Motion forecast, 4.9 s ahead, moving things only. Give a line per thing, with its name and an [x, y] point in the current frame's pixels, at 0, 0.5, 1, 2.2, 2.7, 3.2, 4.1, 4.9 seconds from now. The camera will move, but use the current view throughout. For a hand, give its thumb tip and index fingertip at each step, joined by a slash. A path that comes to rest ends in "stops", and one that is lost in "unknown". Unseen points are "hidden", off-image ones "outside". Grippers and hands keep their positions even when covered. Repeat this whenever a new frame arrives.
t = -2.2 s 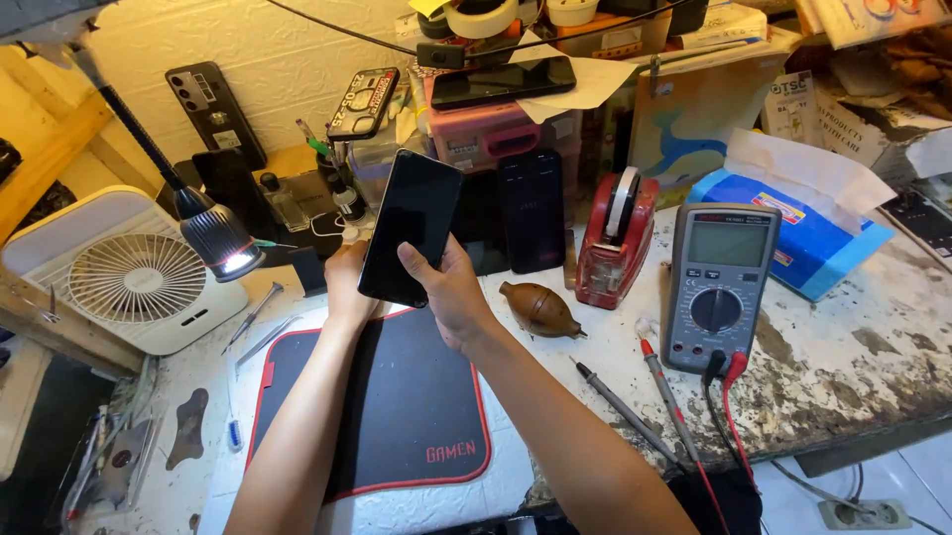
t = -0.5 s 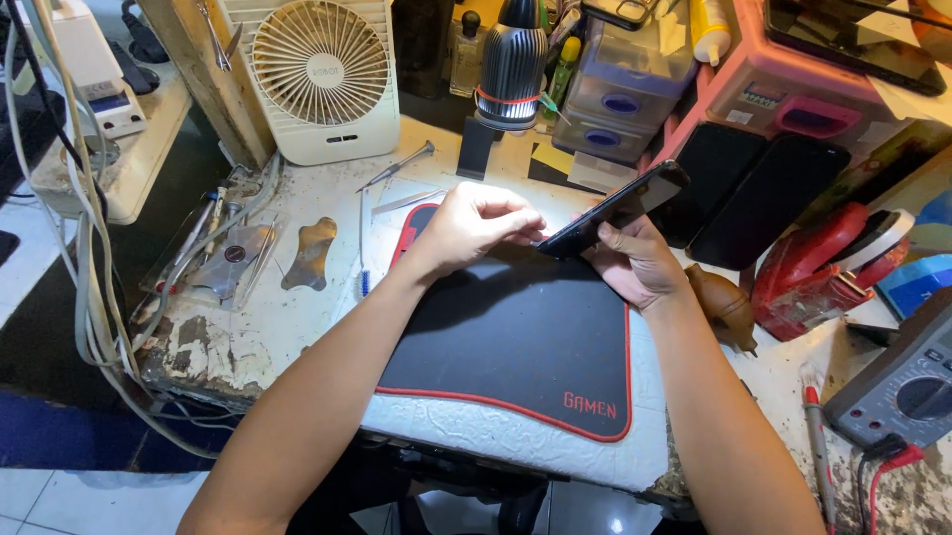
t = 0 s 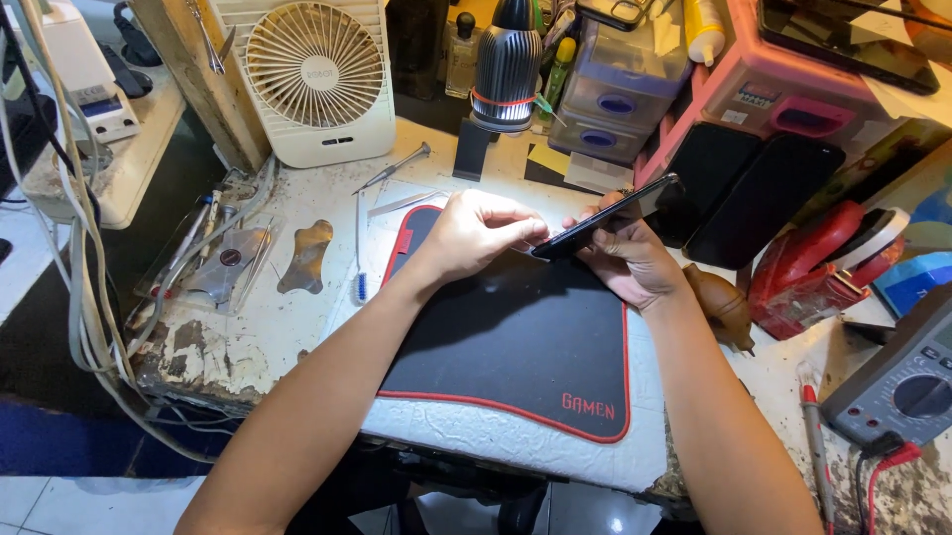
black smartphone: [607, 217] [606, 210] [588, 205] [596, 202] [609, 203] [609, 202] [618, 194] [621, 210]
left hand: [537, 227]/[547, 222] [535, 226]/[544, 223] [525, 214]/[526, 229] [526, 206]/[529, 227] [553, 226]/[567, 227] [555, 231]/[570, 227] [553, 230]/[549, 256] [574, 247]/[592, 248]
right hand: [591, 238]/[606, 210] [585, 233]/[594, 206] [565, 230]/[574, 196] [572, 224]/[576, 203] [607, 212]/[591, 209] [610, 209]/[589, 217] [620, 197]/[605, 187] [639, 197]/[592, 199]

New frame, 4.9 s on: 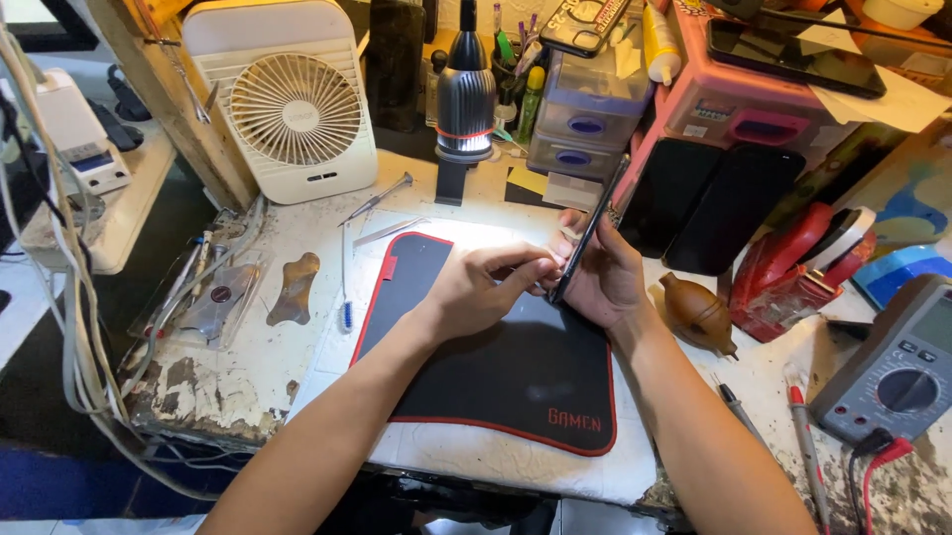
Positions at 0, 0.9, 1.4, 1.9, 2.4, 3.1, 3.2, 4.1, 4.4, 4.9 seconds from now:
left hand: [544, 265]/[562, 266] [541, 265]/[553, 267] [538, 261]/[546, 272] [536, 255]/[546, 269] [537, 249]/[548, 264] [535, 250]/[543, 271] [533, 248]/[540, 273] [529, 255]/[530, 276] [524, 254]/[535, 272] [526, 256]/[541, 268]
right hand: [605, 214]/[563, 218] [593, 212]/[563, 216] [590, 215]/[567, 220] [591, 213]/[565, 218] [590, 214]/[565, 219] [591, 213]/[569, 222] [589, 214]/[567, 222] [580, 220]/[564, 230] stops

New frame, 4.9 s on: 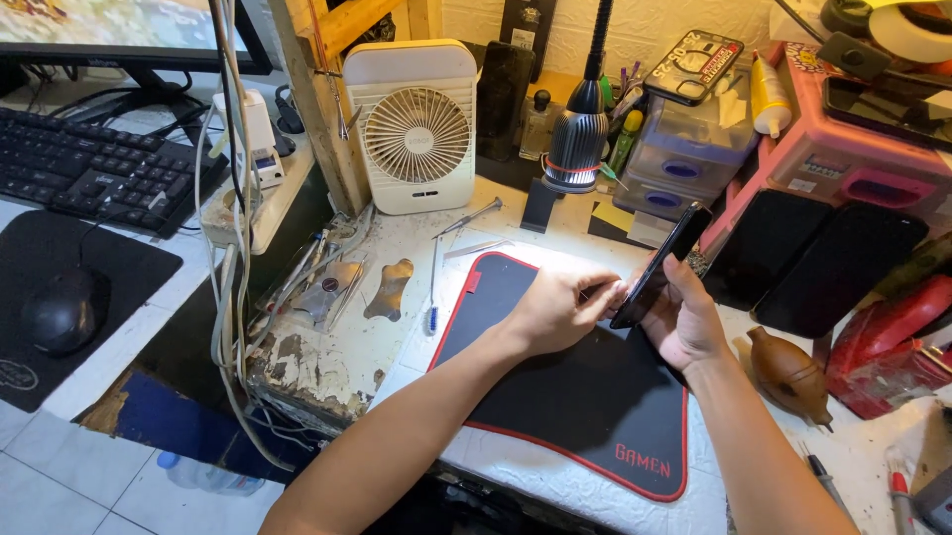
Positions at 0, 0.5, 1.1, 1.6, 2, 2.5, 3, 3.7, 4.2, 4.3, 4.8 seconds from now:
black smartphone: [660, 266] [663, 267] [660, 266] [660, 267] [660, 267] [655, 271] [649, 276] [641, 283] [650, 267] [656, 265] [641, 269]
left hand: [612, 287]/[625, 300] [618, 283]/[627, 299] [616, 282]/[625, 298] [620, 283]/[625, 301] [617, 283]/[622, 307] [615, 286]/[620, 303] [615, 291]/[618, 309] [613, 300]/[611, 321] [556, 285]/[542, 289] [557, 288]/[544, 288] [585, 301]/[586, 302]
right hand: [670, 255]/[648, 266] [669, 256]/[646, 263] [667, 258]/[645, 262] [669, 256]/[646, 265] [667, 257]/[652, 273] [657, 261]/[641, 268] [649, 266]/[634, 266] [639, 276]/[626, 272] [642, 260]/[643, 251] [648, 267]/[657, 253] [624, 270]/[634, 264]

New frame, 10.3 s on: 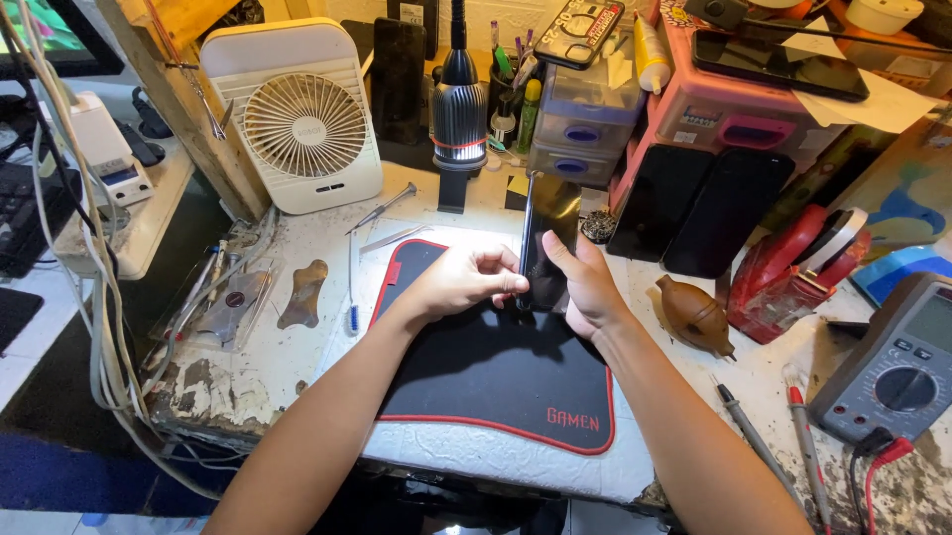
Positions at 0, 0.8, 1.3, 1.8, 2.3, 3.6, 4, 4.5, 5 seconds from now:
black smartphone: [549, 242] [540, 224] [552, 220] [534, 233] [535, 234] [501, 230] [497, 229] [518, 204] [528, 209]
left hand: [528, 284]/[523, 278] [488, 239]/[492, 218] [424, 197]/[422, 210] [464, 266]/[452, 262] [459, 248]/[459, 251] [480, 248]/[486, 247] [478, 244]/[479, 244] [470, 233]/[464, 211] [445, 222]/[448, 204]
right hand: [545, 235]/[536, 230] [543, 239]/[543, 229] [565, 220]/[552, 229] [542, 260]/[526, 239] [532, 248]/[535, 227] [513, 276]/[517, 241] [516, 268]/[513, 237] [540, 248]/[532, 215] [538, 257]/[540, 222]

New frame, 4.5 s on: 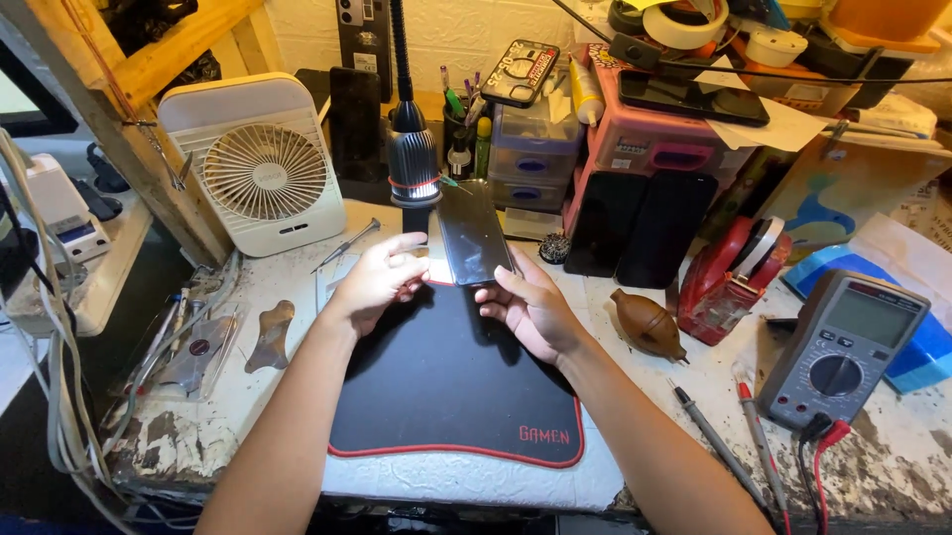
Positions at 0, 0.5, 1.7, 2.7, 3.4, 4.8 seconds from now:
black smartphone: [474, 232] [484, 236] [426, 36] [415, 47] stops
left hand: [431, 262]/[425, 242] [407, 254]/[409, 237] [425, 262]/[432, 259] [429, 269]/[434, 266] [388, 238]/[391, 227] [477, 209]/[471, 212]
right hand: [498, 272]/[489, 241] [497, 280]/[497, 247] [421, 34]/[423, 13] [428, 31]/[454, 17] [444, 304]/[437, 294] [446, 347]/[444, 336]

